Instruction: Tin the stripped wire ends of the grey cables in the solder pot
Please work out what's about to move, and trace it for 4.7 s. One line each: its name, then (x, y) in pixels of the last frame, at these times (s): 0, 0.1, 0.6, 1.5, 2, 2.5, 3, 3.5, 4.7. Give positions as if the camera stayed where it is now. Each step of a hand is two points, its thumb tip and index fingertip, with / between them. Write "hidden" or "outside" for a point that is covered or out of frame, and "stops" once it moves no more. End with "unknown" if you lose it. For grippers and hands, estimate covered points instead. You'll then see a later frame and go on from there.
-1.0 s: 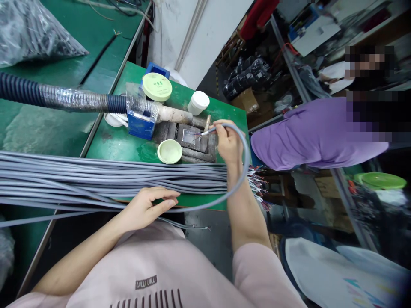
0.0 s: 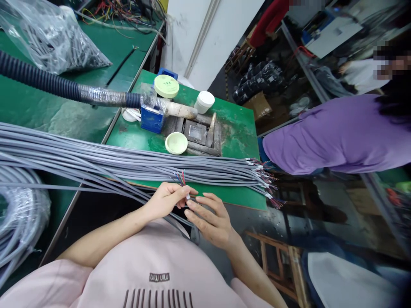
grey cable with stripped wire ends: (192, 205) (193, 207) (198, 219) (221, 191) (204, 205) (202, 196) (200, 195) (193, 202) (194, 197)
left hand: (194, 188)/(191, 202) (194, 190)/(190, 206) (202, 200)/(199, 216) (197, 191)/(196, 190) (202, 192)/(201, 189) (193, 175)/(187, 175) (193, 170)/(189, 175) (189, 173)/(184, 181) (190, 184)/(182, 182)
right hand: (192, 217)/(184, 215) (193, 219)/(184, 217) (201, 230)/(191, 229) (256, 196)/(244, 187) (207, 212)/(195, 208) (203, 201)/(193, 202) (201, 199)/(191, 200) (195, 205)/(185, 208) (195, 196)/(188, 206)

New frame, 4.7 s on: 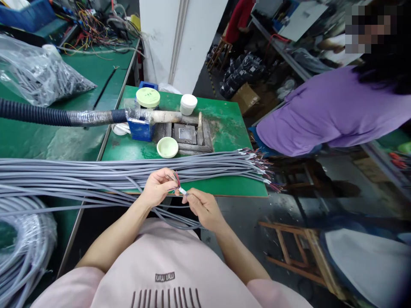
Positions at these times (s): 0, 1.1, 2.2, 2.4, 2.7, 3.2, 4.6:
grey cable with stripped wire ends: (187, 195) (193, 219) (192, 218) (193, 218) (192, 215) (188, 213) (194, 213)
left hand: (180, 183)/(174, 183) (183, 182)/(182, 185) (183, 185)/(182, 185) (183, 184)/(182, 185) (182, 181)/(181, 182) stops
right hand: (188, 194)/(184, 205) (189, 189)/(183, 176) (185, 185)/(183, 179) (187, 183)/(185, 181) (187, 181)/(183, 180) (186, 180)/(182, 177) (185, 181)/(183, 182)

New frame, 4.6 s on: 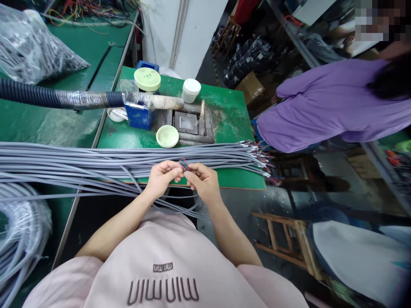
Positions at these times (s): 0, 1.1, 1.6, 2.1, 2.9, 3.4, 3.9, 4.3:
grey cable with stripped wire ends: (193, 204) (202, 180) (199, 177) (206, 167) (207, 168) (207, 186) (221, 209) (219, 216)
left hand: (182, 170)/(181, 169) (163, 163)/(162, 157) (159, 164)/(162, 160) (157, 164)/(161, 160) (158, 164)/(162, 160) (185, 157)/(187, 150) (201, 161)/(201, 158) (211, 175)/(210, 171)
right hand: (185, 172)/(183, 173) (178, 135)/(182, 141) (167, 134)/(169, 139) (193, 118)/(194, 121) (193, 120)/(194, 123) (195, 148)/(198, 154) (211, 168)/(206, 166) (219, 181)/(214, 166)

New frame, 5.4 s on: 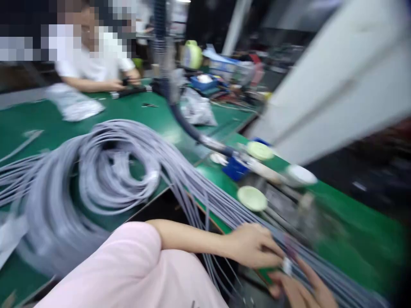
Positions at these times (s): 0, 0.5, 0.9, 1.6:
grey cable with stripped wire ends: (288, 272) hidden hidden (260, 286)

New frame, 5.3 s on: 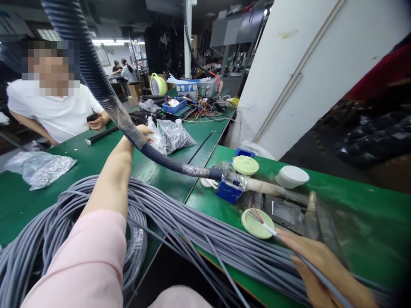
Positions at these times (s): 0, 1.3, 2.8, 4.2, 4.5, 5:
grey cable with stripped wire ends: (315, 270) outside outside (352, 267) (348, 265) outside
left hand: (158, 129)/(156, 130) (188, 145)/(194, 145) (245, 253)/(249, 253) (243, 249)/(247, 249) (243, 248)/(248, 249) (246, 251)/(251, 250)
right hand: (291, 256)/(279, 241) outside (313, 235)/(302, 225) (307, 196)/(304, 200) (303, 198)/(301, 201) (329, 223)/(317, 218)

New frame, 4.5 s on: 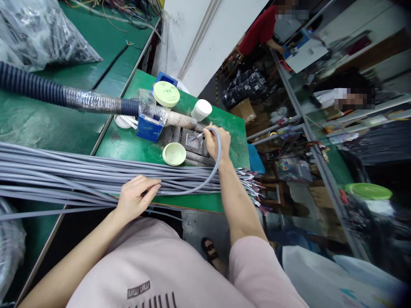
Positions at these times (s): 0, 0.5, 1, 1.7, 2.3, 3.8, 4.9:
grey cable with stripped wire ends: (216, 167) (236, 188) (209, 245) (210, 227) (203, 248) (212, 228) (215, 183)
left hand: (158, 186)/(163, 184) (160, 188)/(164, 185) (196, 215)/(191, 225) (199, 211)/(195, 219) (197, 205)/(194, 214) (201, 200)/(195, 197) (189, 194)/(188, 192)
right hand: (204, 128)/(203, 132) (216, 146)/(210, 143) (207, 230)/(199, 228) (199, 219)/(195, 203) (198, 219)/(196, 202) (201, 196)/(200, 200) (200, 142)/(201, 146)

